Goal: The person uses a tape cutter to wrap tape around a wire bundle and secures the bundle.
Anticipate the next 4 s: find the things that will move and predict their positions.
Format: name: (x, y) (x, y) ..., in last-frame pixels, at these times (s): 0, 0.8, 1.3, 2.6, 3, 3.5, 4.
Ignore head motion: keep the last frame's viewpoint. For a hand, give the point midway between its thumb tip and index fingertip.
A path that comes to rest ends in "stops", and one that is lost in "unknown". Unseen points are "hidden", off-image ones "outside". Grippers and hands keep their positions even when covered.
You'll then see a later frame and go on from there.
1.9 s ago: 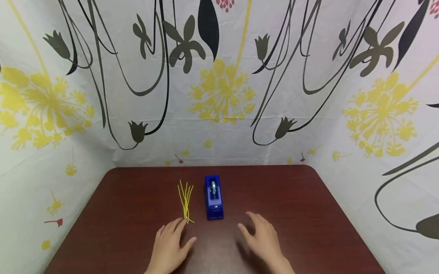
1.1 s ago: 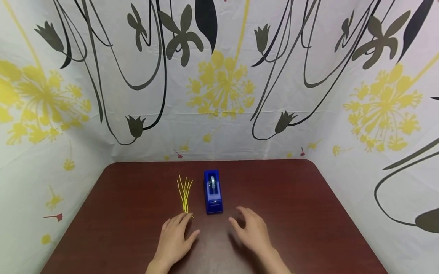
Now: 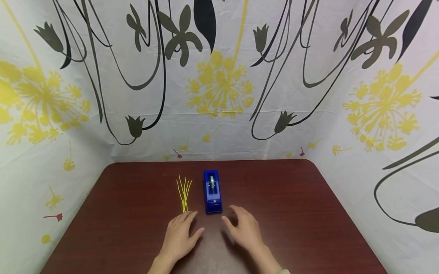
left hand: (204, 221) (208, 217) (208, 216) (211, 211) (212, 209) (213, 205) (213, 203)
right hand: (230, 212) (225, 210) (224, 208) (222, 203) (221, 202) stops

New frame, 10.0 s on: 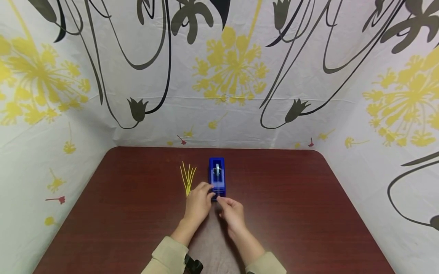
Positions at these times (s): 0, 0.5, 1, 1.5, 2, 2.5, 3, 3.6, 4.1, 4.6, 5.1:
strip of clear tape: (218, 190) (218, 193) (218, 195) (218, 196) (219, 197) (219, 198) (219, 198) (219, 198) stops
right hand: (221, 199) (221, 201) (221, 204) (220, 206) (221, 206) (221, 208) (221, 208) (222, 209) (222, 212) stops

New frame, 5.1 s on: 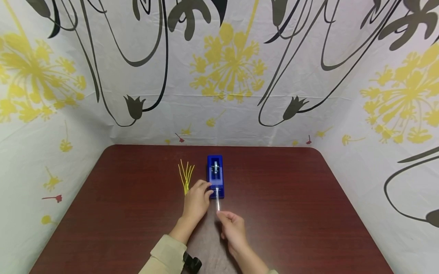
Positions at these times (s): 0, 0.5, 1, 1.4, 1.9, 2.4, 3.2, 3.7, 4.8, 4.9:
right hand: (220, 213) (219, 216) (218, 218) (219, 219) (219, 219) (220, 220) (219, 220) (219, 220) (220, 224) (219, 224)

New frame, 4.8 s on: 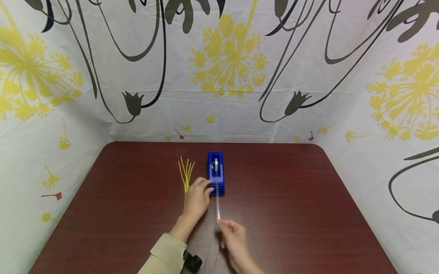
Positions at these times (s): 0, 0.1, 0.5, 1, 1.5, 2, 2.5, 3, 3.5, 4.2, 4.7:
right hand: (220, 222) (219, 222) (219, 225) (219, 227) (219, 229) (220, 230) stops

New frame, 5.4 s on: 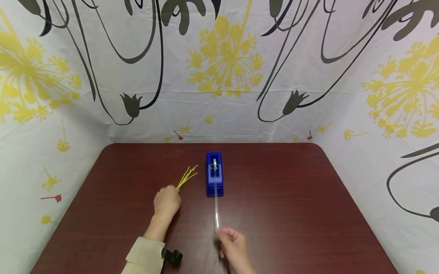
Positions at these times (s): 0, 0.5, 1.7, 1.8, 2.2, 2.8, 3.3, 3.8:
bundle of yellow wires: (181, 183) (181, 186) (183, 200) (182, 200) (180, 204) (189, 206) (196, 207) (204, 209)
left hand: (182, 194) (178, 194) (178, 207) (177, 207) (174, 210) (182, 213) (188, 213) (195, 214)

